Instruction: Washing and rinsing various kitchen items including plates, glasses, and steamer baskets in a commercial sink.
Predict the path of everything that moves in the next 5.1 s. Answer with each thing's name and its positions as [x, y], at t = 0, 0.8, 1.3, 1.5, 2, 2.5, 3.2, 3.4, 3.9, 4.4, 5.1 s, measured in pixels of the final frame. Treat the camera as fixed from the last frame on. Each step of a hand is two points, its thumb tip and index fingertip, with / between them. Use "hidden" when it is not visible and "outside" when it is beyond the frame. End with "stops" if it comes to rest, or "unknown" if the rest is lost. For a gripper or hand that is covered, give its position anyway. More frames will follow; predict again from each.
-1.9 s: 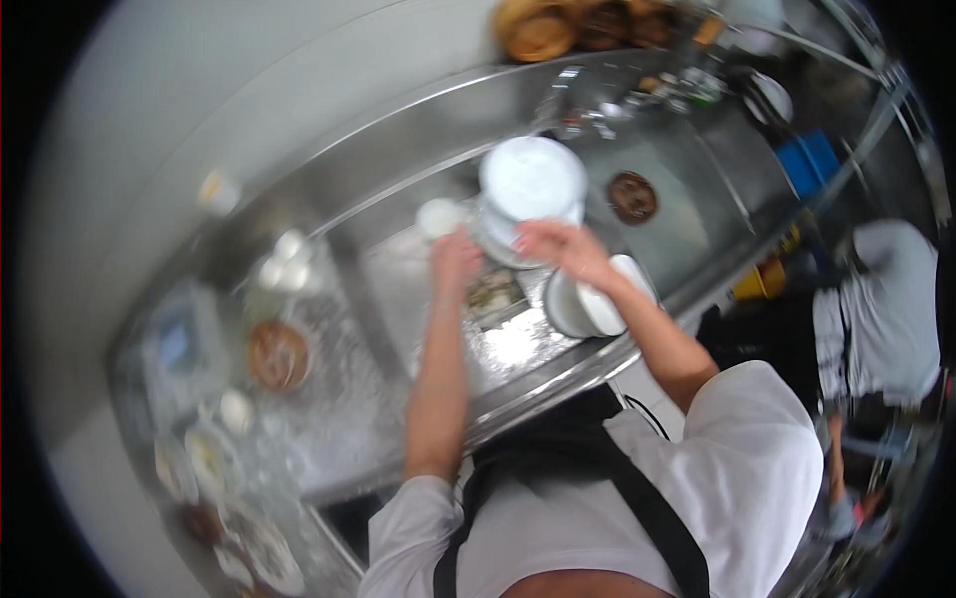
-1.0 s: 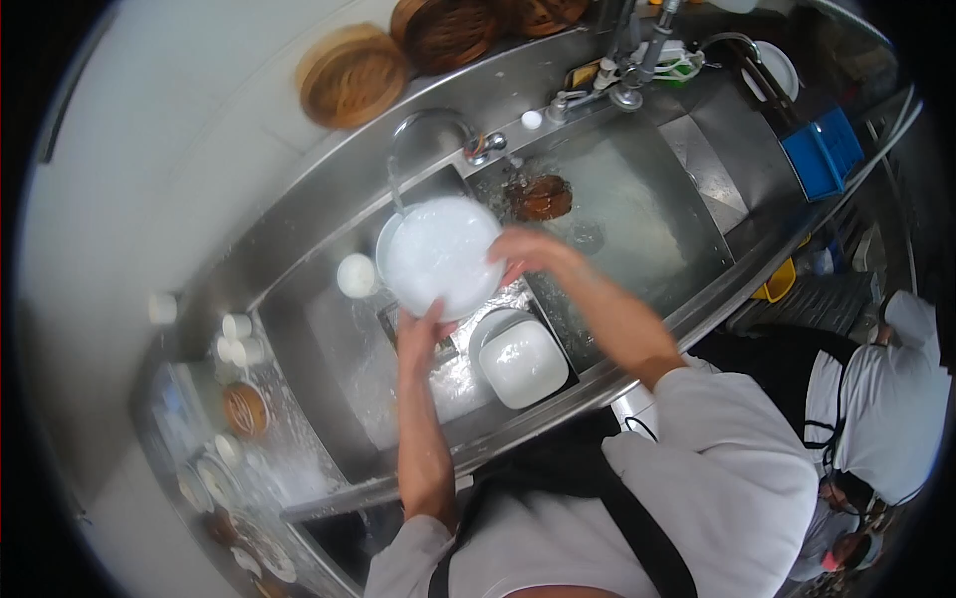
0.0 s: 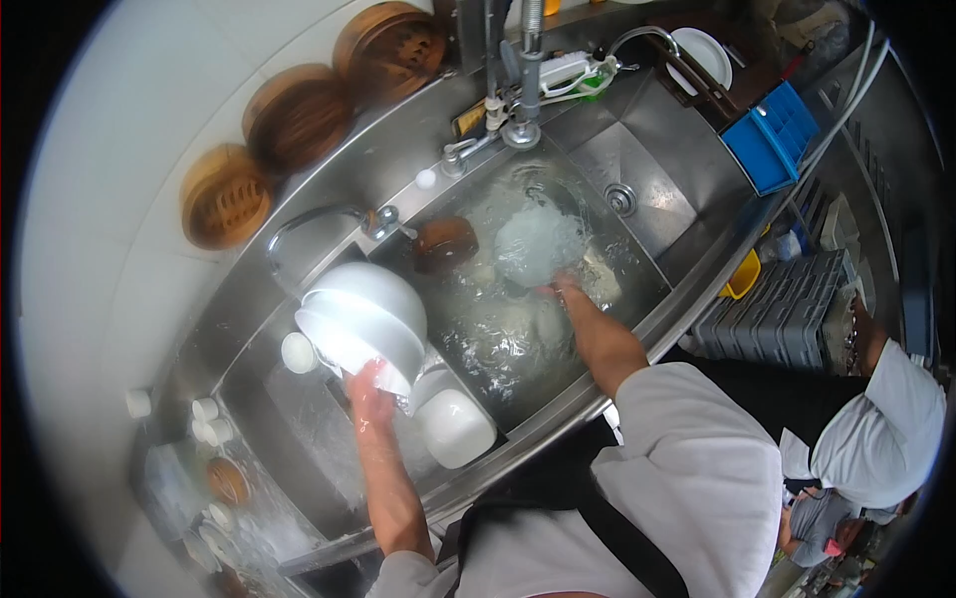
shallow white bowl: [538, 245] [671, 177] [741, 218] [789, 188] [798, 157] [896, 178] [867, 57] [869, 68] stops
deep white bowl: [367, 306] [504, 279] [535, 273] [531, 225] [534, 195] [600, 162] [740, 96] [778, 91] [799, 98] [800, 120] [885, 138]
deep white bowl: [356, 338] [501, 293] [530, 296] [525, 258] [533, 234] [590, 183] [746, 103] [782, 99] [780, 97] [804, 115] [805, 97]
left hand: [382, 355]/[372, 336] [499, 306]/[500, 300] [509, 295]/[508, 289] [516, 256]/[516, 247] [539, 204]/[540, 190] [602, 189]/[594, 174] [756, 103]/[741, 96] [788, 105]/[779, 104] [785, 112]/[772, 107] [791, 111]/[784, 109] [796, 93]/[783, 89]
right hand: [553, 274]/[560, 256] [687, 219]/[700, 181] [747, 265]/[762, 236] [792, 238]/[807, 213] [799, 198]/[806, 181] [888, 198]/[887, 189] [853, 55]/[871, 63] [849, 55]/[868, 60] [840, 132]/[834, 102] [814, 135]/[812, 128] [899, 152]/[895, 154]

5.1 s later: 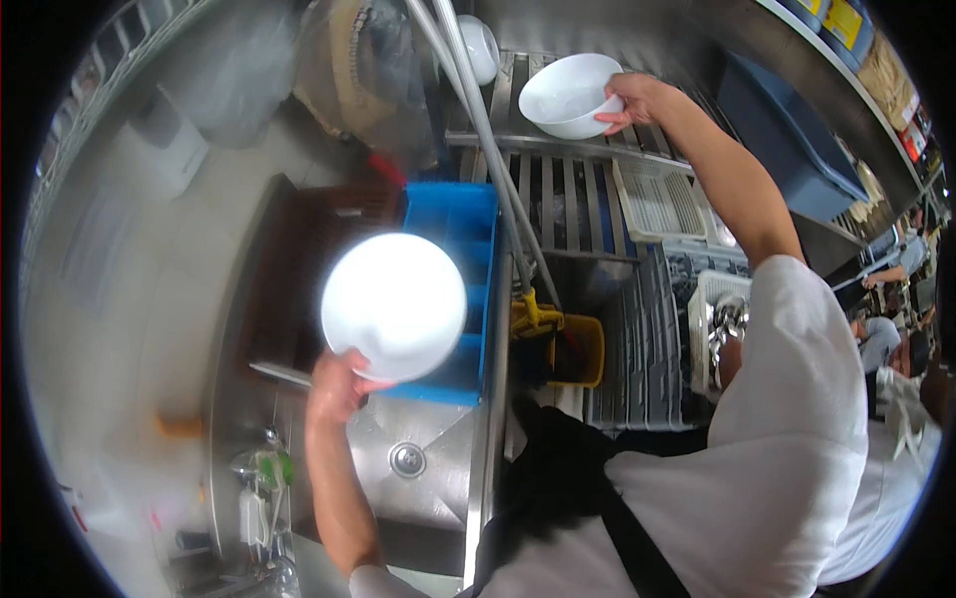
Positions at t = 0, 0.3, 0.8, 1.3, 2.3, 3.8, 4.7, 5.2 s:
deep white bowl: [572, 96] [524, 57] [511, 59] stops
deep white bowl: [393, 306] [467, 343] [526, 270] [586, 66] [557, 46] hidden [547, 59] [547, 59]
stack of white plates: hidden hidden hidden hidden hidden outside outside [386, 588]
left hand: [364, 359]/[368, 337] [443, 380]/[426, 351] [516, 299]/[496, 275] [529, 72]/[478, 85] [442, 300]/[429, 269] outside outside outside/[391, 590]
right hand: [599, 97]/[602, 95] [527, 44]/[547, 29] [549, 125]/[543, 125] [595, 71]/[615, 59] [579, 49]/[583, 31] outside outside [372, 560]/[362, 543]

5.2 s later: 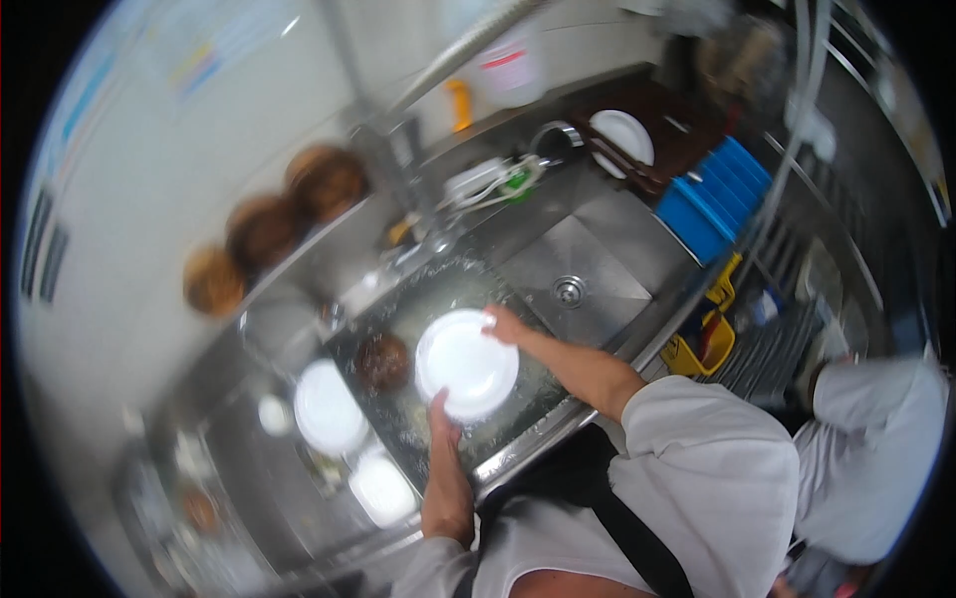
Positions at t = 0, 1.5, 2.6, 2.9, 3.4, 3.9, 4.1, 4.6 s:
stack of white plates: [466, 365] [459, 386] [447, 407] [475, 323] [663, 74] [653, 78] stops
small stack of white plates: hidden [656, 85] [674, 110] stops
left hand: [441, 390]/[447, 382] [455, 395]/[444, 396] [427, 427]/[422, 427] [447, 346]/[445, 341] [640, 74]/[635, 78] [640, 83]/[646, 91] stops
right hand: [479, 333]/[483, 313] [666, 67]/[671, 62] [463, 381]/[459, 380] [507, 304]/[509, 284] [693, 65]/[700, 59] [662, 59]/[654, 43] stops

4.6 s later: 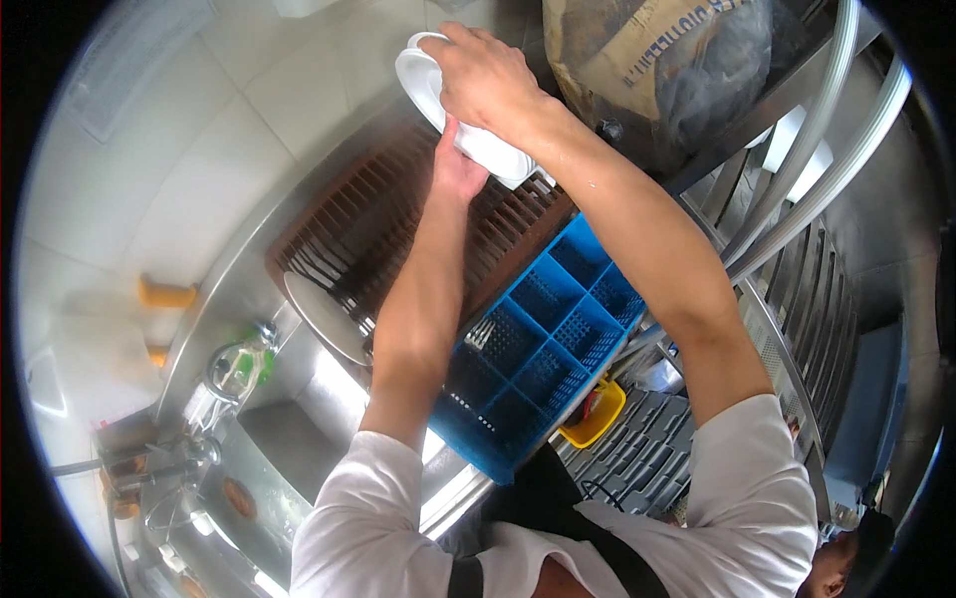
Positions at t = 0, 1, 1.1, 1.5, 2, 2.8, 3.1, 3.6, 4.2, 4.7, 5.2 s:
stack of white plates: [466, 111] [450, 121] [455, 116] [447, 125] [441, 124] [435, 134] [449, 170] [454, 171] [453, 185] [460, 193] [447, 156]
left hand: [452, 115]/[477, 109] [437, 113]/[458, 118] [437, 110]/[461, 111] [429, 120]/[454, 123] [428, 125]/[436, 138] [433, 130]/[437, 134] [473, 176]/[447, 163] [393, 506]/[382, 479] [333, 530]/[318, 526] stops
right hand: [460, 79]/[430, 44] [427, 76]/[406, 52] [433, 74]/[413, 49] [414, 86]/[396, 65] [419, 60]/[399, 41] [407, 100]/[395, 75] [386, 114]/[388, 79] [475, 170]/[487, 168] [469, 142]/[482, 126] [448, 133]/[462, 120] [460, 100]/[475, 92]

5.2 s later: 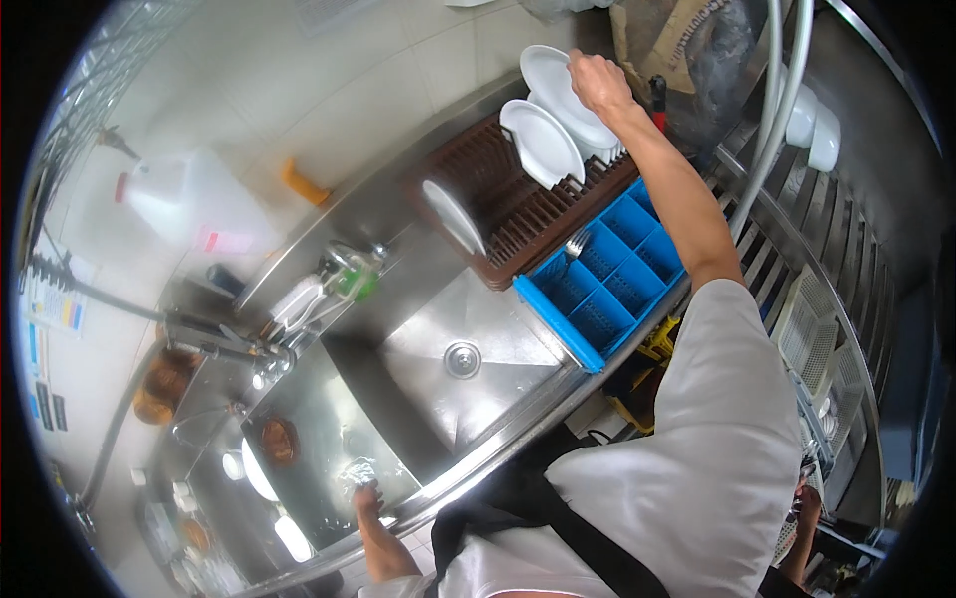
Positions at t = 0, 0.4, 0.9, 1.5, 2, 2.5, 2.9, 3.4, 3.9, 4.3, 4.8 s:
stack of white plates: [568, 102] [573, 130] [575, 124] hidden hidden [513, 143] stops
stack of white plates: [258, 471] [258, 471] [251, 479] [245, 486] [258, 464] [227, 457] [267, 451] [333, 466] [340, 449] [302, 451] [336, 458]
pair of white plates: hidden hidden hidden hidden hidden hidden hidden hidden [290, 446] [484, 102] [520, 127]
left hand: [377, 478]/[369, 475] [375, 469]/[368, 467] [368, 455]/[363, 446] [251, 477]/[249, 474] [271, 455]/[268, 465] [255, 460]/[262, 449] [262, 462]/[266, 450] [320, 459]/[335, 452] [329, 465]/[338, 461] [283, 468]/[288, 463] [315, 483]/[318, 478]
right hand: [574, 70]/[583, 67] [573, 117]/[585, 113] [533, 95]/[547, 67] [300, 415]/[300, 418] [263, 423]/[270, 402] [229, 444]/[230, 432] [300, 425]/[309, 411] [341, 449]/[351, 435] [322, 434]/[331, 420] [525, 84]/[534, 73] [493, 95]/[508, 82]

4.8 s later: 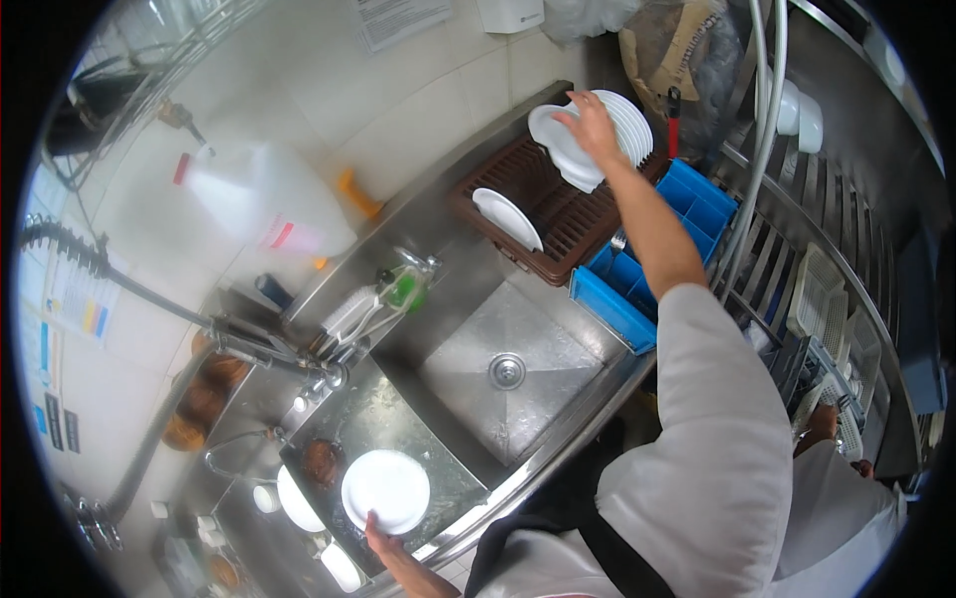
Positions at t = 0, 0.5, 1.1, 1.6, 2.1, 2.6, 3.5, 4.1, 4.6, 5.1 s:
stack of white plates: [385, 492] [385, 496] [401, 479] [549, 167] [537, 137] [542, 170] stops
pair of white plates: [571, 141] [565, 174] [565, 174] [565, 174] [565, 174] [565, 174] hidden hidden hidden hidden
round white plate: hidden hidden hidden [332, 467] [357, 346] [538, 99] hidden hidden hidden hidden
large white plates: [299, 501] [299, 501] [299, 501] [299, 501] [299, 501] [299, 501] [299, 501] [323, 479] [293, 511] [331, 478]
left hand: [367, 519]/[367, 515] [368, 520]/[373, 518] [360, 501]/[378, 491] [326, 492]/[323, 483] [316, 381]/[316, 376] [543, 213]/[527, 195] outside outside [305, 535]/[319, 522] [294, 502]/[288, 483]
right hand: [534, 119]/[543, 108] [409, 477]/[407, 468] [409, 476]/[416, 467] [583, 192]/[586, 178] [539, 118]/[547, 115] [553, 72]/[562, 63] [373, 449]/[371, 456] [338, 500]/[345, 494] [287, 510]/[291, 503] [364, 474]/[369, 466]

